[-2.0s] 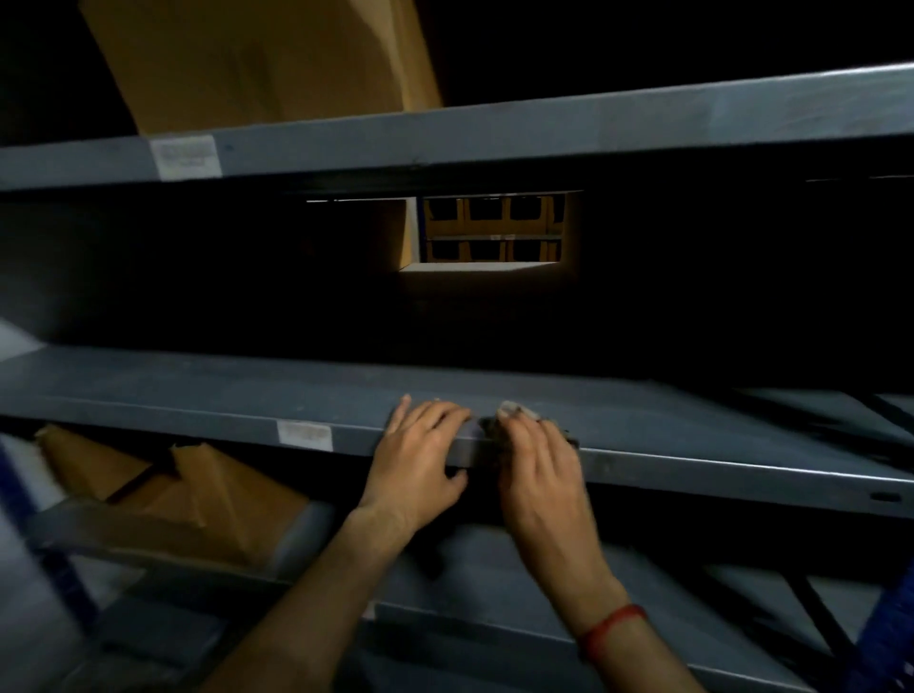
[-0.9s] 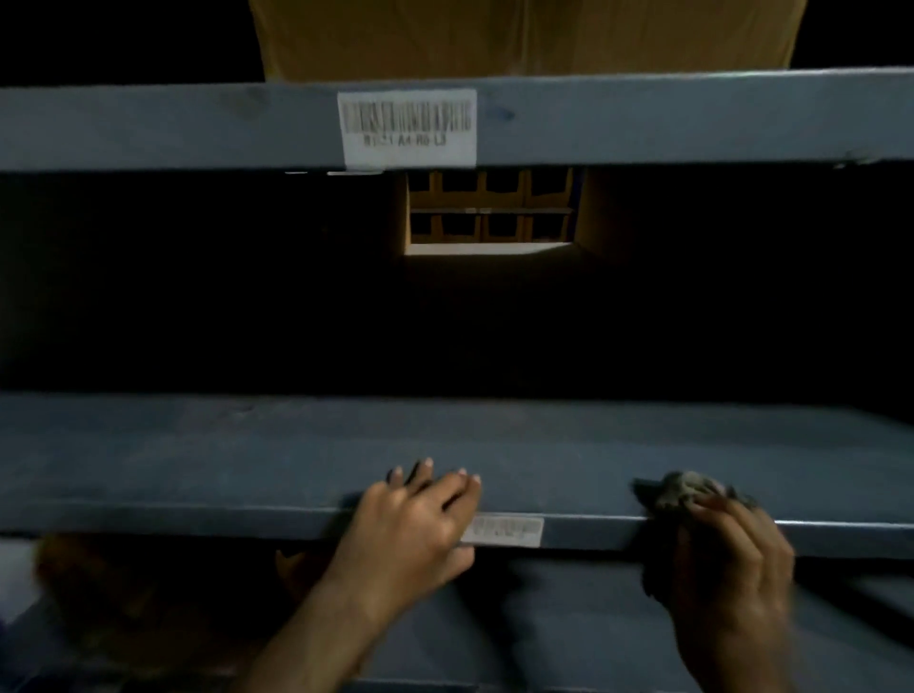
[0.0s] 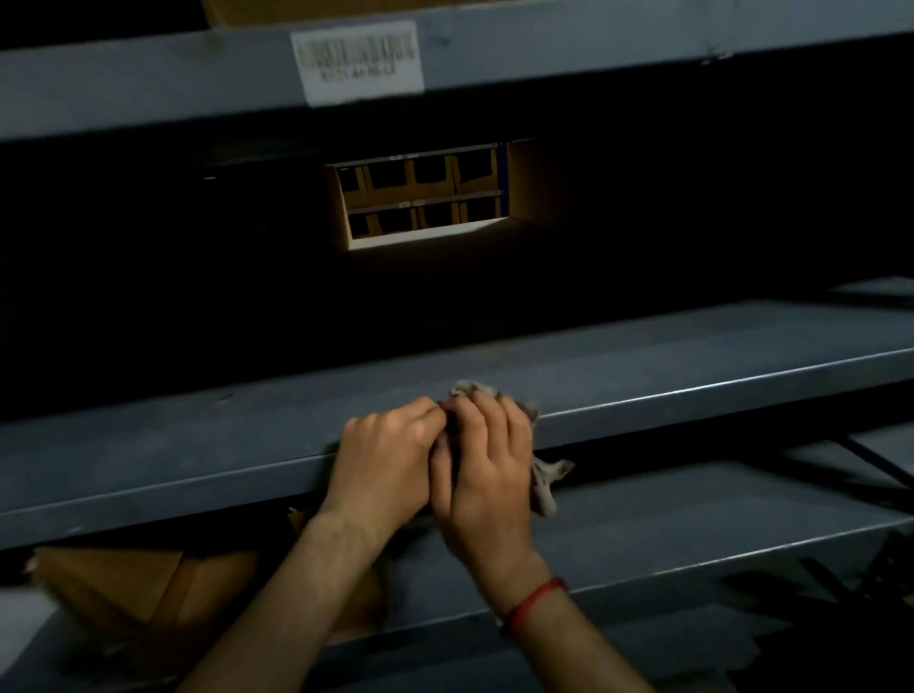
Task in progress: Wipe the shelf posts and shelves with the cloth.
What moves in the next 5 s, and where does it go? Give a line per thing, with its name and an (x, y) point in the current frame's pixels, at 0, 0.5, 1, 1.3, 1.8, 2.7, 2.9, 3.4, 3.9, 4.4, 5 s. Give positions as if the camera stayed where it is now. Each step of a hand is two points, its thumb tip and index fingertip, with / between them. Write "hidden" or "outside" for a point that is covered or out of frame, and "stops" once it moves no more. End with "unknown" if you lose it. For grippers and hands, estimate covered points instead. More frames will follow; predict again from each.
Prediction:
grey cleaning cloth: (511, 420) (431, 446) (328, 441) (247, 499) (42, 499) outside outside outside outside outside outside
left hand: (435, 457)/(439, 436) (252, 508)/(223, 461) (77, 525)/(48, 493) outside outside outside outside outside outside outside outside
right hand: (447, 440)/(454, 404) (376, 456)/(375, 420) (311, 474)/(314, 426) (145, 508)/(140, 463) outside outside outside outside outside outside outside

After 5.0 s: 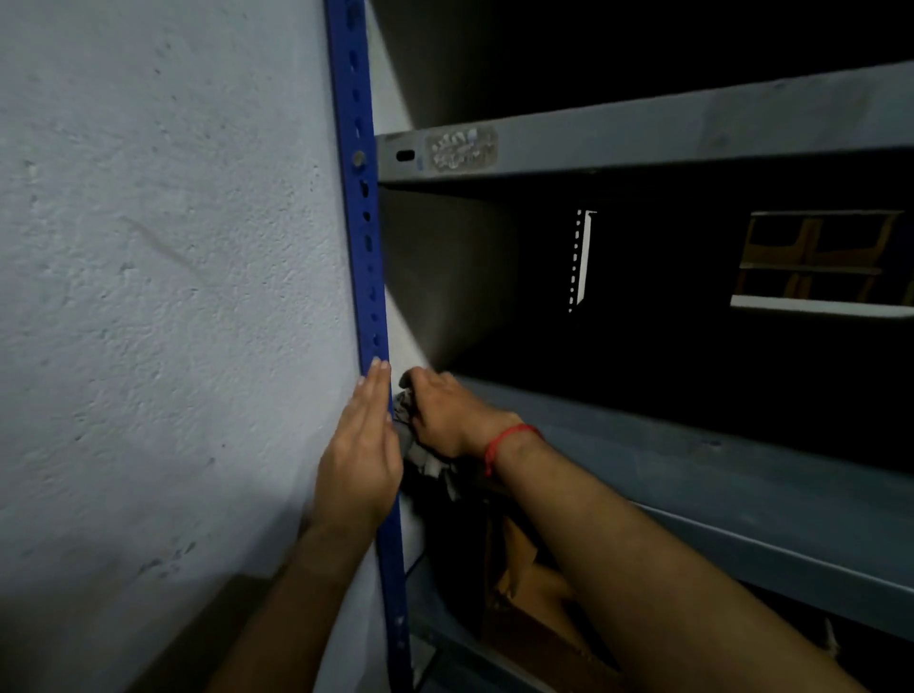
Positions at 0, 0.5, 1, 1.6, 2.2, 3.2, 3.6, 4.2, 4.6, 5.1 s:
grey cleaning cloth: (417, 440) (444, 428) (512, 404) (556, 406) (610, 436) (568, 505) (800, 522) (851, 515) (737, 492) (794, 587)
left hand: (388, 418)/(379, 367) (401, 423)/(381, 372) (397, 421)/(378, 371) (398, 423)/(380, 375) (398, 423)/(384, 373) (514, 448)/(508, 453) (544, 436)/(520, 451) (640, 426)/(621, 451) (644, 429)/(620, 457) (690, 434)/(664, 445)
right hand: (413, 410)/(406, 390) (458, 409)/(458, 394) (515, 393)/(524, 380) (558, 396)/(564, 383) (609, 409)/(613, 404) (558, 440)/(555, 420) (800, 471)/(809, 446) (835, 467)/(836, 457) (737, 446)/(731, 433) (765, 480)/(754, 448)

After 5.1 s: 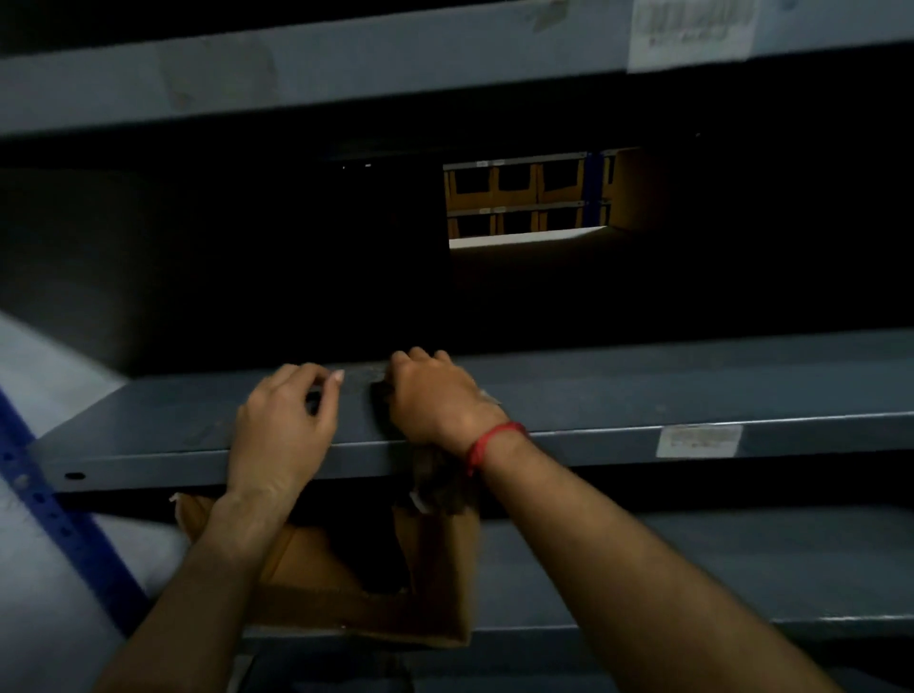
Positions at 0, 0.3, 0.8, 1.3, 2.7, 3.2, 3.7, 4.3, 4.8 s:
grey cleaning cloth: (433, 464) (581, 402) (618, 378) (590, 424) (651, 434) (675, 442) (697, 427) (675, 406) (746, 461)
left hand: (333, 372)/(326, 387) (497, 381)/(492, 386) (498, 383)/(478, 382) (502, 384)/(475, 395) (639, 370)/(601, 396) (622, 364)/(620, 334) (631, 360)/(621, 304) (636, 366)/(625, 348) (653, 376)/(637, 385)
right hand: (399, 392)/(400, 368) (565, 361)/(565, 348) (589, 349)/(587, 348) (561, 368)/(551, 349) (628, 360)/(633, 338) (626, 361)/(623, 343) (615, 360)/(610, 340) (656, 356)/(639, 339) (699, 378)/(671, 359)

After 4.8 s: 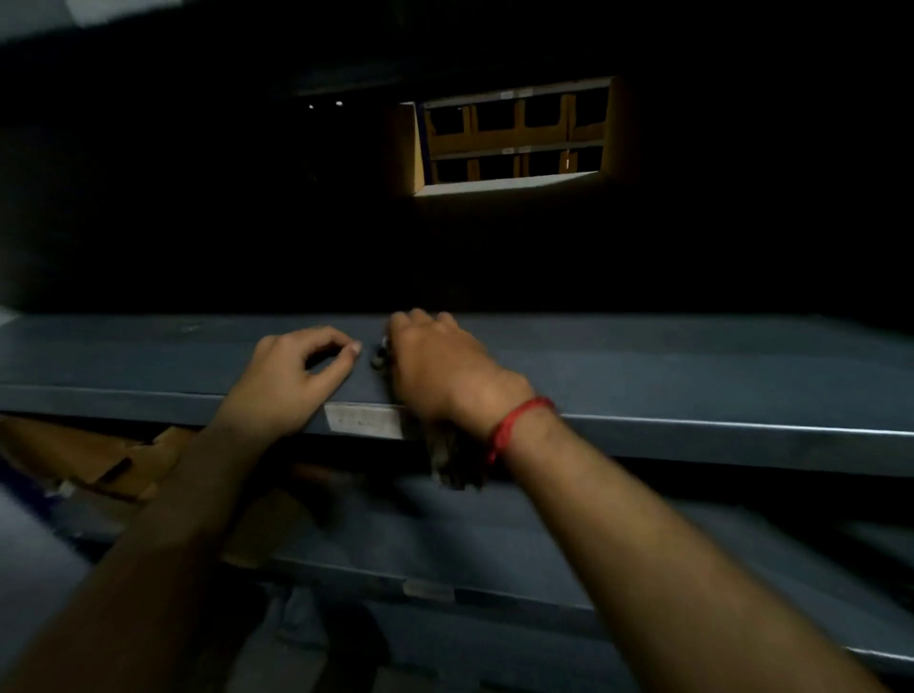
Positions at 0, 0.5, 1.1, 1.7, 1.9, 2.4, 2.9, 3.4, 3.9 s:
grey cleaning cloth: (446, 443) (557, 460) (662, 478) (775, 485) (728, 395) (871, 479) outside outside outside
left hand: (358, 350)/(356, 356) (359, 350)/(350, 367) (552, 327)/(556, 319) (625, 324)/(639, 312) (670, 294)/(684, 264) (789, 313)/(809, 271) (841, 342)/(837, 307) (836, 355)/(838, 309) (840, 353)/(836, 326)
right hand: (400, 356)/(398, 333) (480, 367)/(478, 341) (605, 364)/(609, 336) (732, 350)/(741, 317) (681, 334)/(683, 301) (784, 350)/(771, 319) outside outside outside

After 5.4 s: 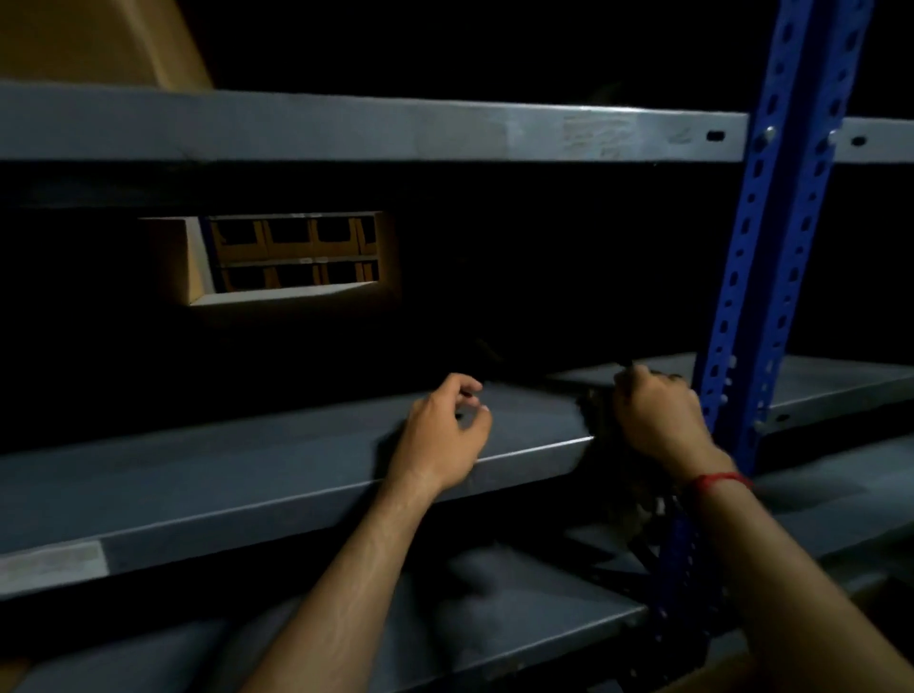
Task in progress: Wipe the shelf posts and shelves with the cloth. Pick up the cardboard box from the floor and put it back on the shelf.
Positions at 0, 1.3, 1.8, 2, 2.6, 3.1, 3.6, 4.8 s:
grey cleaning cloth: (637, 472) outside hidden hidden outside outside outside hidden
left hand: (485, 407)/(480, 391) outside unknown
right hand: (625, 384)/(635, 382) outside unknown

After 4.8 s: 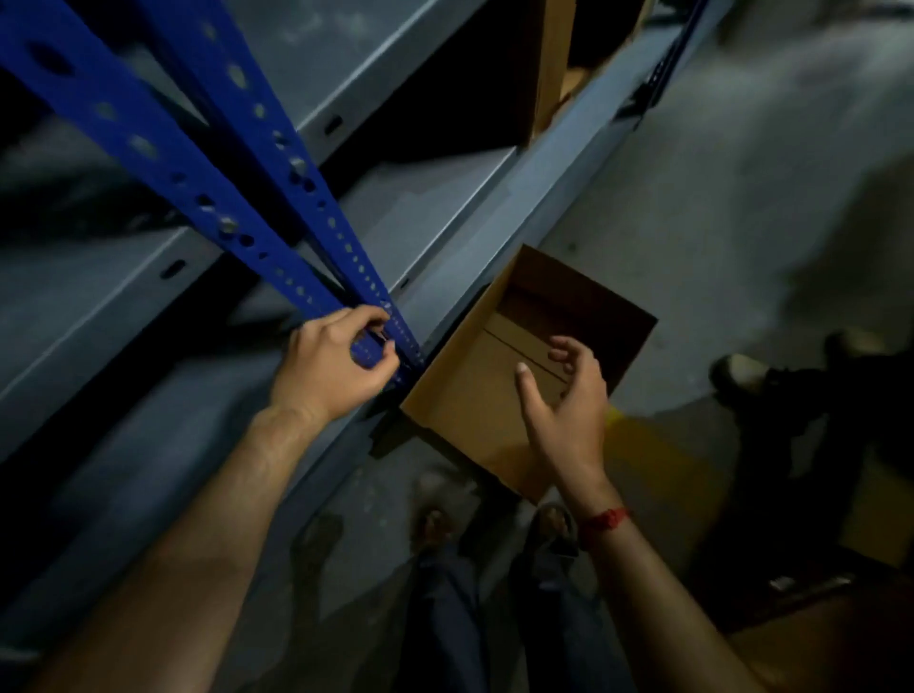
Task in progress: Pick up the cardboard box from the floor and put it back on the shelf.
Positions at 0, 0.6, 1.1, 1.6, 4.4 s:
left hand: (391, 343)/(386, 319) (429, 407)/(406, 383) (412, 398)/(407, 399) (473, 390)/(435, 357) unknown
right hand: (522, 363)/(553, 335) (523, 471)/(567, 468) (541, 490)/(556, 473) (536, 440)/(589, 439) unknown

